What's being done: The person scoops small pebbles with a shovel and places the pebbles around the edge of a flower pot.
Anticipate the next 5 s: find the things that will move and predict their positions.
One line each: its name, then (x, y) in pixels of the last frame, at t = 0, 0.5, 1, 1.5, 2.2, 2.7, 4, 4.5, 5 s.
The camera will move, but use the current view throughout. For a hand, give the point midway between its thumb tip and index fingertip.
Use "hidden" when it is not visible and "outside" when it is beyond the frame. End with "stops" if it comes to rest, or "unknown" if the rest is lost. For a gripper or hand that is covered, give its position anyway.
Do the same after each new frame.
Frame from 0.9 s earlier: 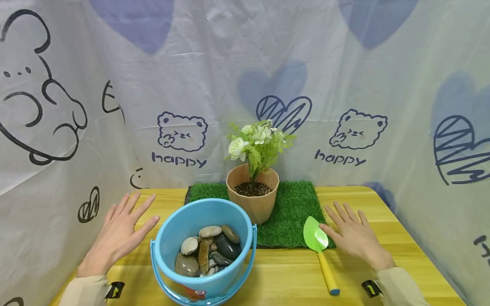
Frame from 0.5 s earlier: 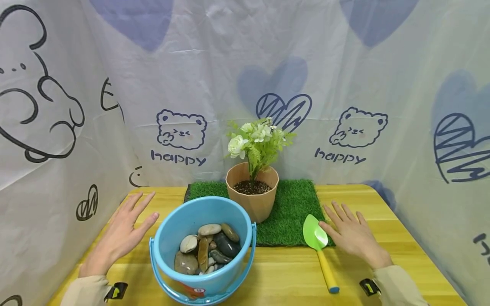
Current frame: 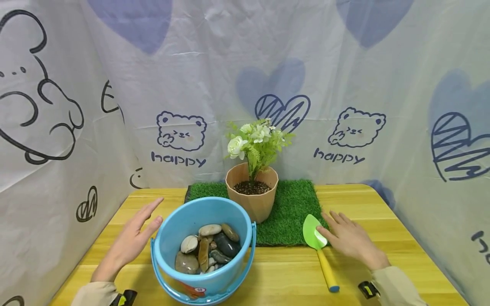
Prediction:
blue plastic bucket: (203, 249) (203, 249) (207, 249) (229, 248) (252, 248) stops
green toy shovel with yellow handle: (319, 250) (319, 250) (319, 250) (319, 250) (321, 249) (321, 220) (283, 204) (281, 211) (279, 215)
left hand: (166, 205) (176, 213) (174, 215) (194, 215) (215, 212) (219, 211) stops
right hand: (314, 216) (312, 223) (315, 244) (317, 257) (322, 262) (320, 236) (289, 209) (287, 213) (284, 215)

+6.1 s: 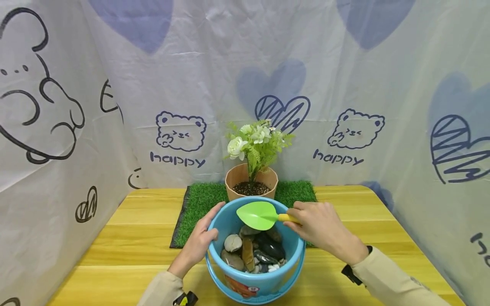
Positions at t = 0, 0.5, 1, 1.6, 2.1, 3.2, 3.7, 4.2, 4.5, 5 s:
green toy shovel with yellow handle: (278, 218) (275, 223) (274, 231) (276, 235) (264, 234) (266, 222) (271, 217) stops
round pale gray pebble: (233, 243) (233, 243) (233, 243) (233, 243) (231, 243) (234, 224) (236, 217) stops
right hand: (285, 220) (285, 227) (281, 229) (282, 231) (272, 228) (273, 221) (274, 216) (278, 216) stops

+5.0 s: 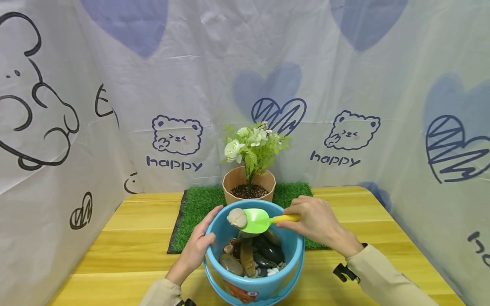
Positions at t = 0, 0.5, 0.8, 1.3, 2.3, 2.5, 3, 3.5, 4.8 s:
green toy shovel with yellow handle: (271, 220) (275, 214) (277, 214) (276, 199) (273, 190) (272, 190) (265, 190) (263, 190) (267, 187)
round pale gray pebble: (237, 218) (240, 211) (241, 212) (243, 195) (244, 185) (243, 186) (239, 187) (239, 189) (237, 191)
right hand: (276, 218) (280, 213) (281, 212) (280, 199) (277, 195) (273, 193) (268, 192) stops

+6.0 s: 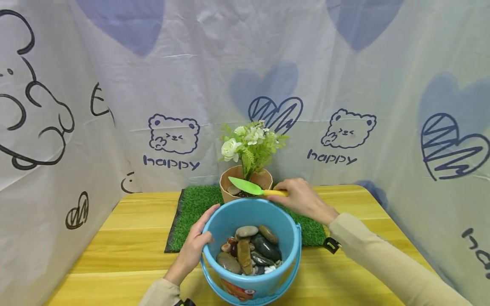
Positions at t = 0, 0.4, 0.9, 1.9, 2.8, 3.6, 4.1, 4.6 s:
green toy shovel with yellow handle: (264, 192) (260, 202) (262, 201) (273, 221) (276, 232) (267, 233) (265, 231) (264, 230)
right hand: (267, 196) (265, 204) (267, 204) (279, 222) (279, 230) (272, 231) (270, 228) (271, 226)

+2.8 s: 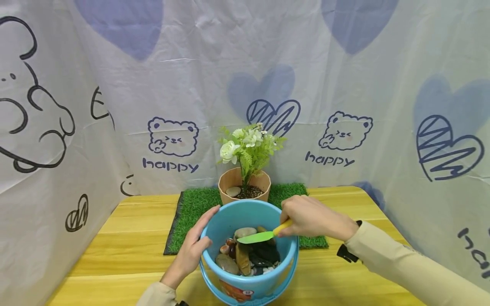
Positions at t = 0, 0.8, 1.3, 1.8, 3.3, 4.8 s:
green toy shovel with yellow handle: (273, 233) (265, 233) (263, 232) (262, 231) (263, 222) (268, 218)
oval gray-beige pebble: (245, 232) (245, 229) (244, 229) (245, 228) (237, 219) (241, 210)
right hand: (277, 230) (270, 231) (268, 229) (269, 227) (269, 221) (272, 217)

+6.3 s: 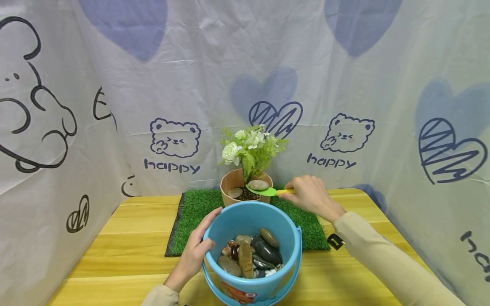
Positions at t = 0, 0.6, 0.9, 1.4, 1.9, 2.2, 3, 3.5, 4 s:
green toy shovel with yellow handle: (277, 193) (277, 190) (279, 187) (281, 189) (280, 192) (279, 195) (278, 205) (279, 218) (278, 227)
right hand: (278, 194) (281, 194) (281, 191) (282, 193) (281, 196) (282, 199) (281, 208) (281, 218) (284, 228)

